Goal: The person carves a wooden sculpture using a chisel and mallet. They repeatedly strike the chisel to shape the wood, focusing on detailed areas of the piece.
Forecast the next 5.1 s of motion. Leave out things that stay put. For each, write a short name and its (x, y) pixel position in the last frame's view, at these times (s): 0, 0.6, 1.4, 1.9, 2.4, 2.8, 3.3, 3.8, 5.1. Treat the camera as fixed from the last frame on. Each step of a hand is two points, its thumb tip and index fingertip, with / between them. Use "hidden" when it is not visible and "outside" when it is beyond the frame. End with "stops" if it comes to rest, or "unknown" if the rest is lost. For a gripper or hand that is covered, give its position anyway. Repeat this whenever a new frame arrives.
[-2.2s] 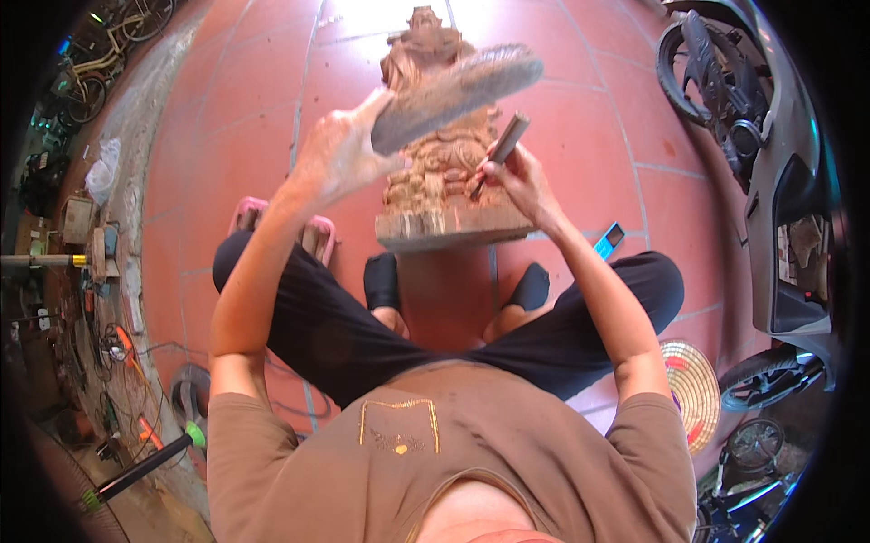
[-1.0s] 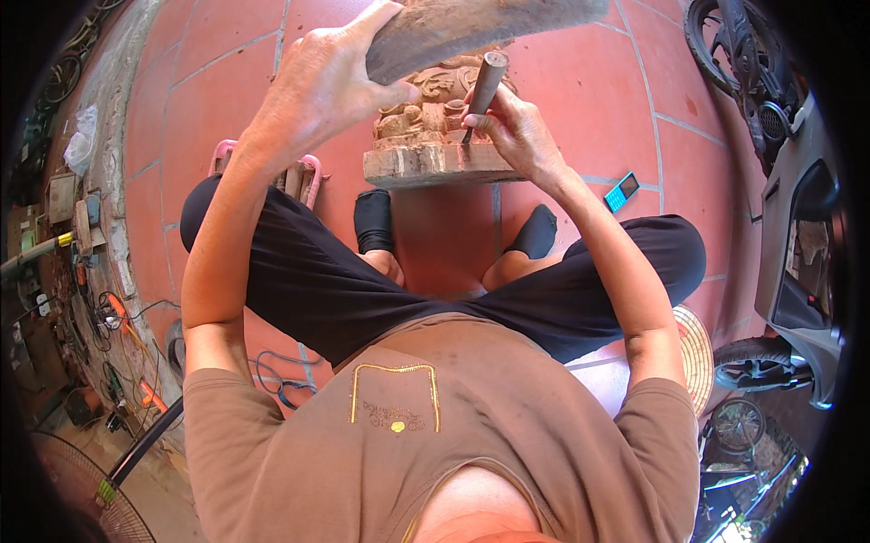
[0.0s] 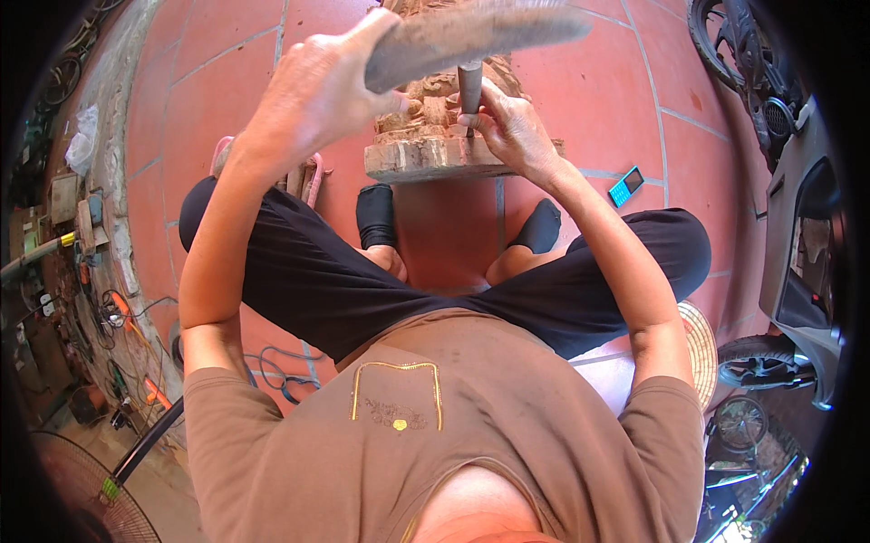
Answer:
flat wooden mallet stick: (442, 43) (403, 27) (379, 136) (408, 128) (420, 103) (427, 93) (428, 88) (400, 57) (426, 58)
wooden-handled chisel: (470, 94) (510, 71) (500, 81) (487, 88) (470, 107) (464, 105) (460, 103) (522, 76) (512, 87)
left hand: (400, 90)/(393, 21) (408, 84)/(385, 10) (402, 182)/(389, 151) (419, 202)/(399, 141) (389, 177)/(380, 99) (398, 180)/(388, 125) (404, 171)/(387, 111) (417, 118)/(399, 81) (427, 118)/(405, 69)
right hand: (462, 115)/(467, 93) (501, 91)/(506, 76) (480, 101)/(481, 84) (470, 113)/(470, 100) (470, 117)/(463, 102) (460, 118)/(468, 104) (462, 118)/(468, 102) (503, 93)/(506, 84) (495, 107)/(500, 90)

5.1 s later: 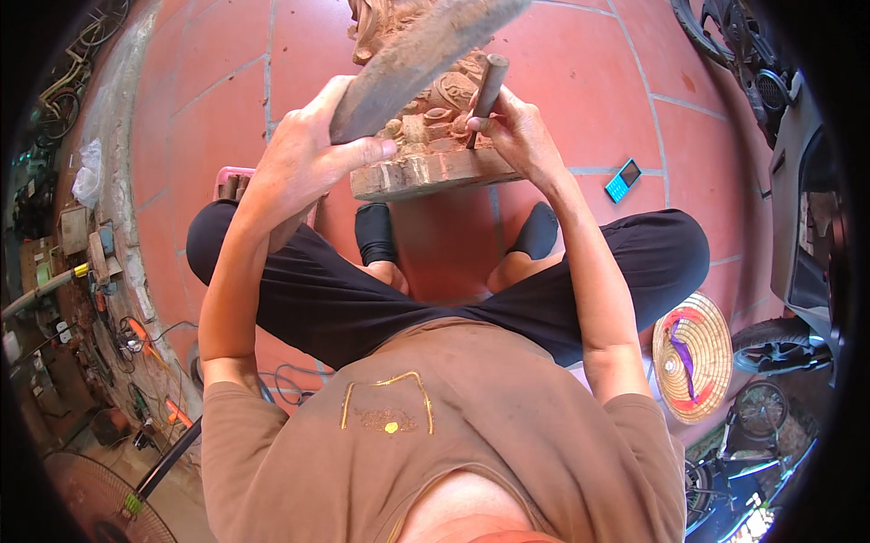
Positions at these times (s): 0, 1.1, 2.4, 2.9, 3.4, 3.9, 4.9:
flat wooden mallet stick: (387, 84) (381, 69) (387, 78) (438, 93) (429, 75) (427, 77) (440, 81)
wooden-handled chisel: (487, 96) (532, 104) (508, 104) (498, 126) (496, 105) (486, 112) (499, 114)
left hand: (393, 144)/(371, 96) (395, 98)/(369, 68) (404, 116)/(384, 69) (404, 146)/(404, 80) (395, 131)/(392, 70) (398, 128)/(393, 70) (403, 128)/(394, 77)
right hand: (472, 119)/(475, 101) (506, 125)/(509, 105) (490, 128)/(488, 108) (490, 131)/(489, 112) (485, 126)/(484, 108) (485, 122)/(485, 103) (480, 127)/(482, 111)

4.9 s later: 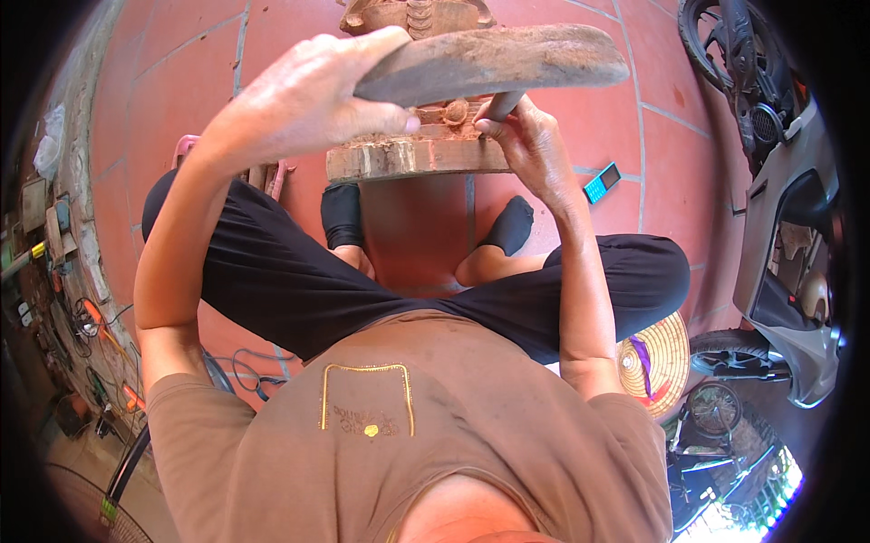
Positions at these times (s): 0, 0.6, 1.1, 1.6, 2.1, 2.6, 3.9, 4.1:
flat wooden mallet stick: (455, 65) (392, 28) (373, 29) (445, 36) (401, 29) (386, 32) (401, 31) (400, 32)
wooden-handled chisel: (502, 107) (515, 89) (496, 90) (495, 92) (525, 84) (487, 90) stops
left hand: (405, 113)/(400, 51) (399, 70)/(386, 15) (425, 76)/(416, 4) (410, 103)/(393, 44) (411, 77)/(384, 21) (445, 72)/(410, 19) (388, 74)/(366, 28) (390, 76)/(368, 28)
right hand: (480, 118)/(483, 101) (489, 107)/(490, 91) (475, 116)/(477, 98) (476, 114)/(477, 99) (499, 101)/(501, 85) (474, 113)/(473, 98) stops

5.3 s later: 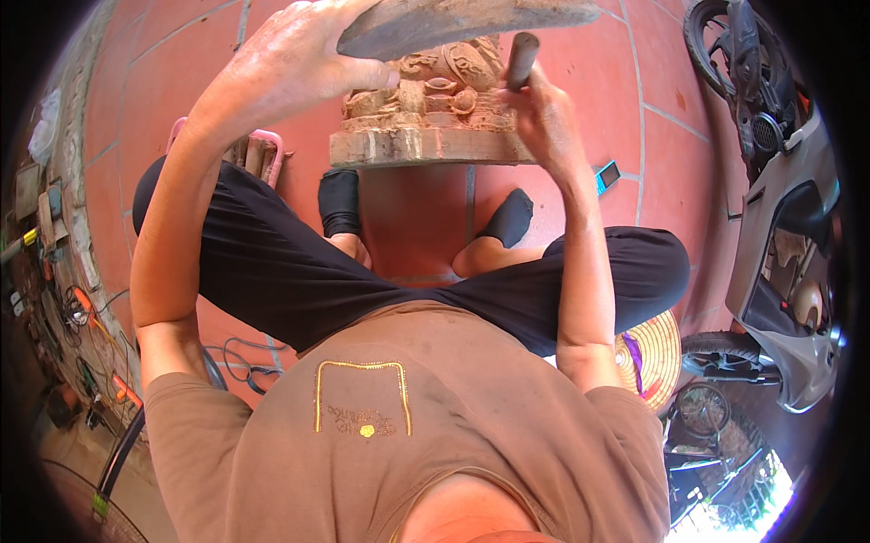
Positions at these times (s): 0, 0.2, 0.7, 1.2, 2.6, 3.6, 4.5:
flat wooden mallet stick: (428, 23) (423, 16) (413, 14) (407, 13) (456, 13) (480, 15) (497, 37)
wooden-handled chisel: (518, 71) (547, 72) (511, 77) (510, 79) (530, 84) (534, 85) (549, 101)
left hand: (388, 72)/(373, 23) (395, 65)/(381, 18) (434, 60)/outside (442, 73)/(433, 3) (462, 71)/outside (495, 77)/outside (447, 82)/(443, 16)
right hand: (510, 90)/(515, 78) (524, 86)/(528, 76) (490, 99)/(492, 86) (491, 102)/(491, 89) (507, 104)/(507, 91) (512, 103)/(514, 94) (520, 116)/(528, 99)

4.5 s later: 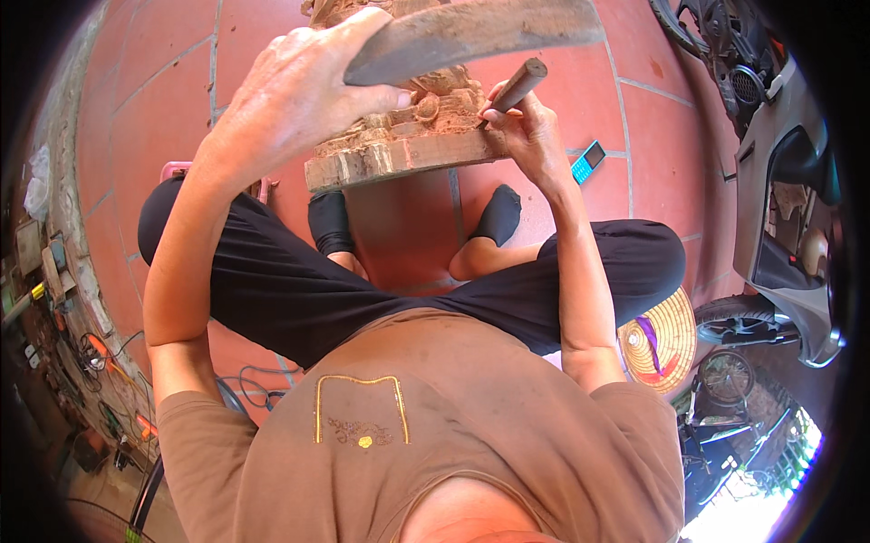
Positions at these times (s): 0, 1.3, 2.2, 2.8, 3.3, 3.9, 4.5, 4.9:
flat wooden mallet stick: (435, 41) (456, 65) (460, 66) (432, 24) (428, 33) (419, 34) (422, 32) (440, 32)
wooden-handled chisel: (511, 92) (507, 100) (510, 99) (529, 88) (555, 99) (541, 113) (552, 94) (553, 94)
left hand: (394, 96)/(380, 32) (409, 118)/(401, 48) (410, 111)/(398, 46) (413, 86)/(390, 13) (393, 95)/(382, 34) (380, 82)/(370, 30) (393, 77)/(381, 25) (405, 82)/(397, 25)
right hand: (485, 112)/(490, 94) (482, 111)/(489, 100) (490, 112)/(496, 99) (502, 100)/(507, 90) (538, 89)/(543, 89) (532, 102)/(535, 107) (531, 95)/(536, 85) (525, 100)/(530, 86)

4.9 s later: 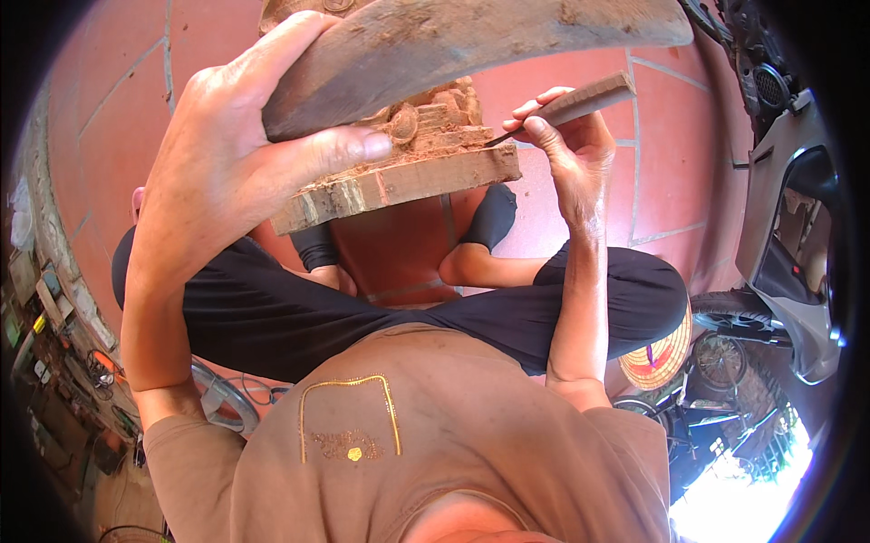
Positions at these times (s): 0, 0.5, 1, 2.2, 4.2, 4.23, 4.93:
flat wooden mallet stick: (408, 52) (493, 58) (502, 65) (406, 51) (418, 69) (420, 69) (402, 52)
wooden-handled chisel: (564, 110) (532, 103) (524, 108) (523, 94) (516, 105) (511, 107) (531, 92)
left hand: (359, 141)/(343, 44) (466, 172)/(429, 8) (460, 188)/(428, 41) (377, 166)/(331, 53) (361, 159)/(315, 38) (362, 161)/(316, 40) (359, 153)/(312, 27)
right hand: (527, 116)/(535, 97) (496, 124)/(505, 103) (487, 128)/(499, 104) (487, 118)/(491, 96) (480, 126)/(489, 105) (473, 131)/(482, 109) (494, 96)/(520, 80)

